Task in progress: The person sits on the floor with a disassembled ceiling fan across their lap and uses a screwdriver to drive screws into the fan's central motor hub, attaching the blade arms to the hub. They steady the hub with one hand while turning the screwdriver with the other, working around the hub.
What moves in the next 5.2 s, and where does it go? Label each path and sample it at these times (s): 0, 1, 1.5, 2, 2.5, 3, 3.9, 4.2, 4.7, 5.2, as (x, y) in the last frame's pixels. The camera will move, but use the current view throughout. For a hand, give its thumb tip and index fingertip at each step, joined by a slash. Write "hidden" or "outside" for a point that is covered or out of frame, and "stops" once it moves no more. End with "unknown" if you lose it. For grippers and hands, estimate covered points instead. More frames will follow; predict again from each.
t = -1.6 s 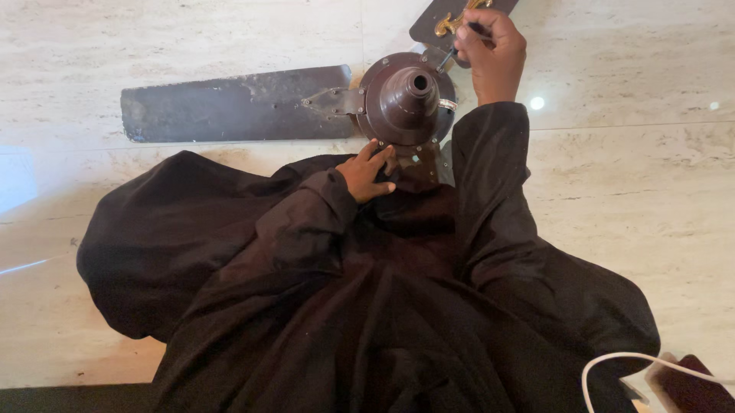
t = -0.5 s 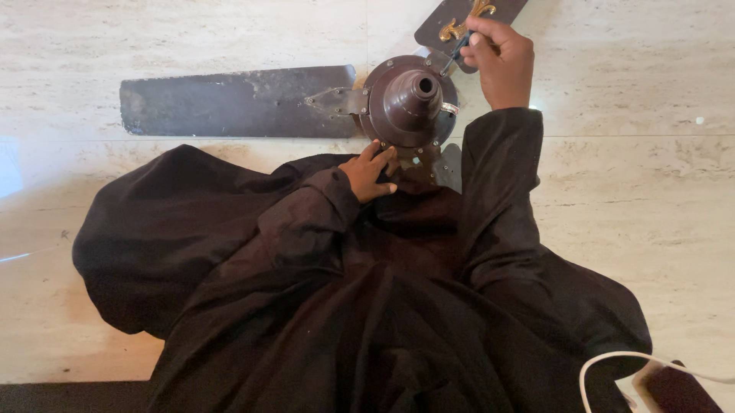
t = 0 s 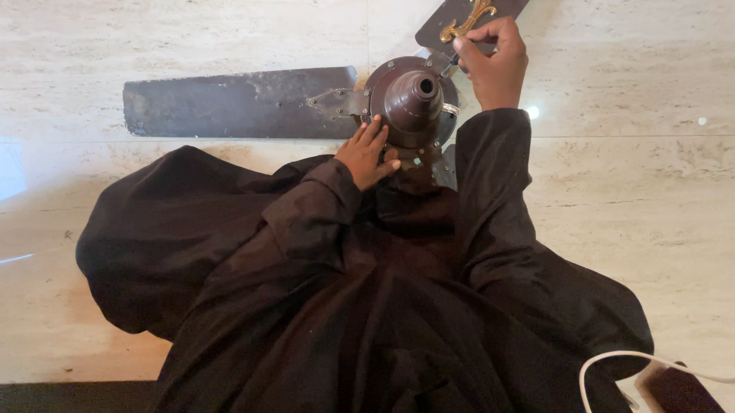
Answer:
left hand: (397, 166)/(384, 126) (386, 172)/(386, 126) (382, 161)/(377, 153) (405, 178)/(395, 151) (381, 143)/(386, 162) (367, 149)/(344, 139) (398, 158)/(386, 112) stops
right hand: (461, 42)/(478, 42) (473, 35)/(476, 24) (476, 36)/(476, 21) (478, 36)/(476, 23) (484, 42)/(482, 27) (470, 50)/(473, 30) (477, 40)/(471, 24) (473, 42)/(482, 45) (478, 39)/(475, 20) (473, 38)/(482, 32)

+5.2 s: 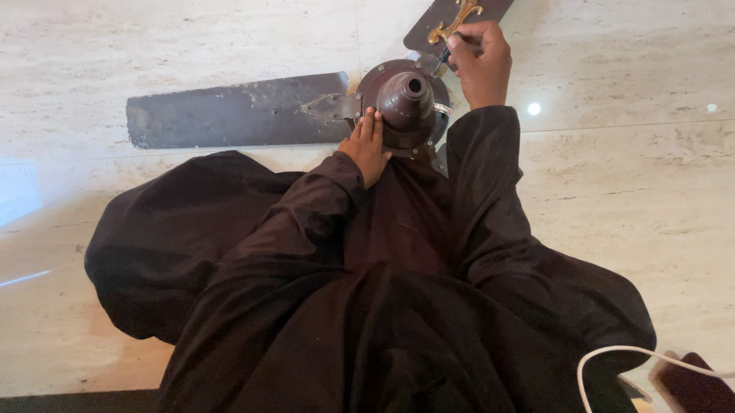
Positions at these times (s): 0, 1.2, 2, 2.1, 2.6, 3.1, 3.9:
dark-handled screwdriver: (446, 54) (453, 46) (455, 47) (454, 47) (460, 44) (467, 43) (456, 47)
right hand: (452, 36)/(460, 30) (462, 29)/(473, 27) (464, 29)/(477, 27) (461, 28)/(476, 27) (466, 27)/(481, 24) (478, 26)/(488, 22) (459, 33)/(466, 19)

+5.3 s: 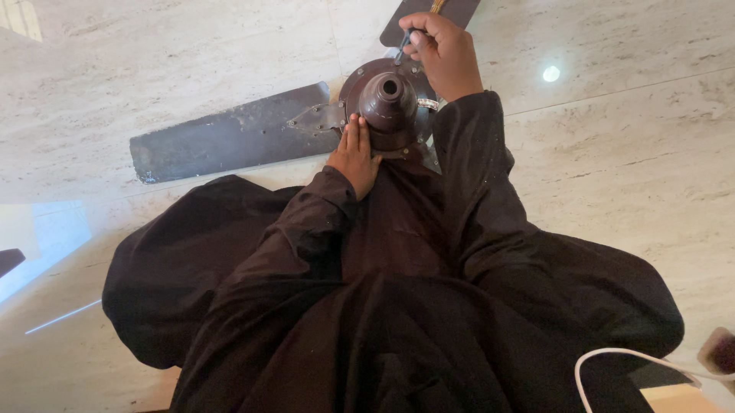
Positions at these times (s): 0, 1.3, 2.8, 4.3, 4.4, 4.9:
right hand: (417, 32)/(404, 24) (415, 32)/(404, 22) (407, 37)/(404, 25) (404, 32)/(422, 32) (399, 28)/(406, 21) (418, 28)/(406, 12)

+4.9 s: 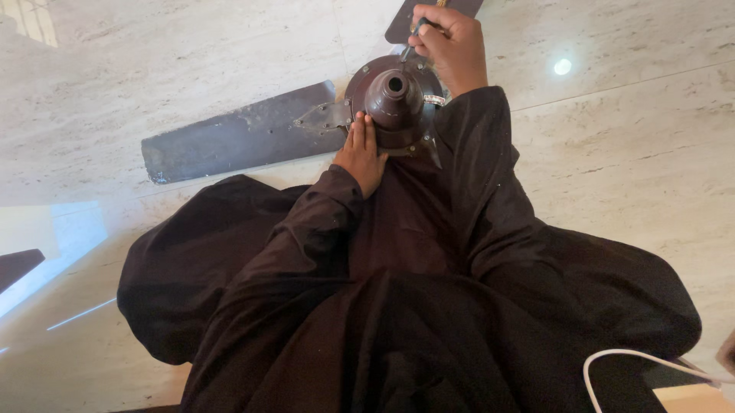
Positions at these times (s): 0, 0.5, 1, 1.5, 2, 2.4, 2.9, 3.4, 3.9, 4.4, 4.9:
dark-handled screwdriver: (413, 38) (412, 48) (409, 39) (409, 49) (415, 43) (405, 41) (420, 38) (496, 11) (459, 187) (396, 192) hidden
brown three-blade ceiling fan: (392, 103) (393, 103) (393, 103) (394, 103) (394, 102) (393, 104) (395, 107) (396, 124) (388, 134) (404, 139) (411, 143)
left hand: (388, 155)/(367, 115) (387, 156)/(367, 117) (388, 156)/(367, 117) (388, 156)/(367, 117) (388, 155)/(368, 116) (388, 155)/(368, 116) (389, 159)/(368, 118) (389, 173)/(367, 129) (381, 178)/(362, 138) (378, 175)/(376, 138) (377, 176)/(380, 141)
right hand: (422, 25)/(410, 9) (408, 32)/(422, 24) (409, 31)/(402, 16) (405, 29)/(421, 24) (410, 26)/(410, 15) (403, 28)/(396, 18) (425, 11)/outside (483, 26)/outside (447, 177)/(458, 151) (409, 199)/(403, 183) (413, 216)/(424, 181)

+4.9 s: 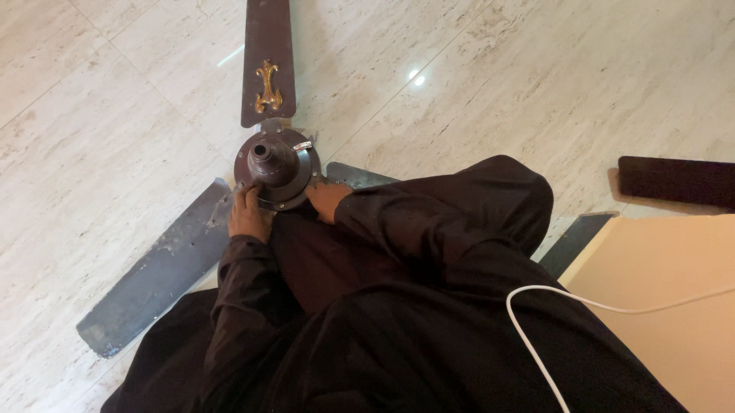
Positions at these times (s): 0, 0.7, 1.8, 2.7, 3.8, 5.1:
dark-handled screwdriver: hidden hidden hidden (312, 148) (288, 146) (281, 154)
brown three-blade ceiling fan: (277, 168) (275, 166) (270, 166) (250, 173) stops
left hand: (276, 208)/(260, 182) (278, 209)/(263, 183) (270, 209)/(260, 183) (312, 271)/(289, 241) (308, 259)/(292, 238) (286, 237)/(265, 217)
right hand: (316, 217)/(307, 189) (318, 202)/(304, 182) (308, 217)/(308, 210) (301, 153)/(301, 133) (285, 145)/(283, 132) (273, 160)/(275, 146)

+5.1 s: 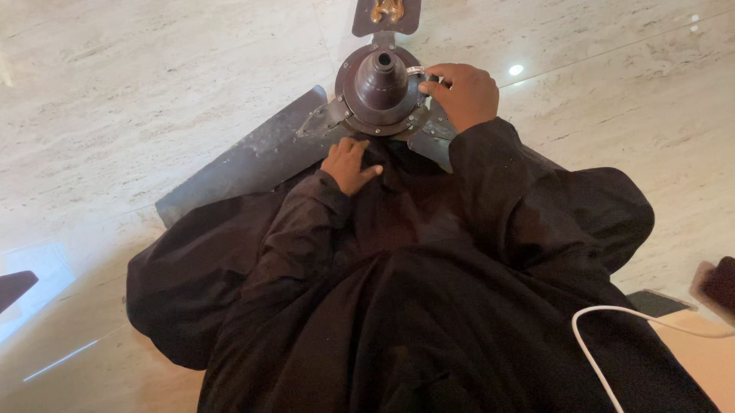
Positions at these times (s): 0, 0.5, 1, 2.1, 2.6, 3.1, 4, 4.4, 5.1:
left hand: (379, 172)/(366, 142) (349, 159)/(319, 127) stops

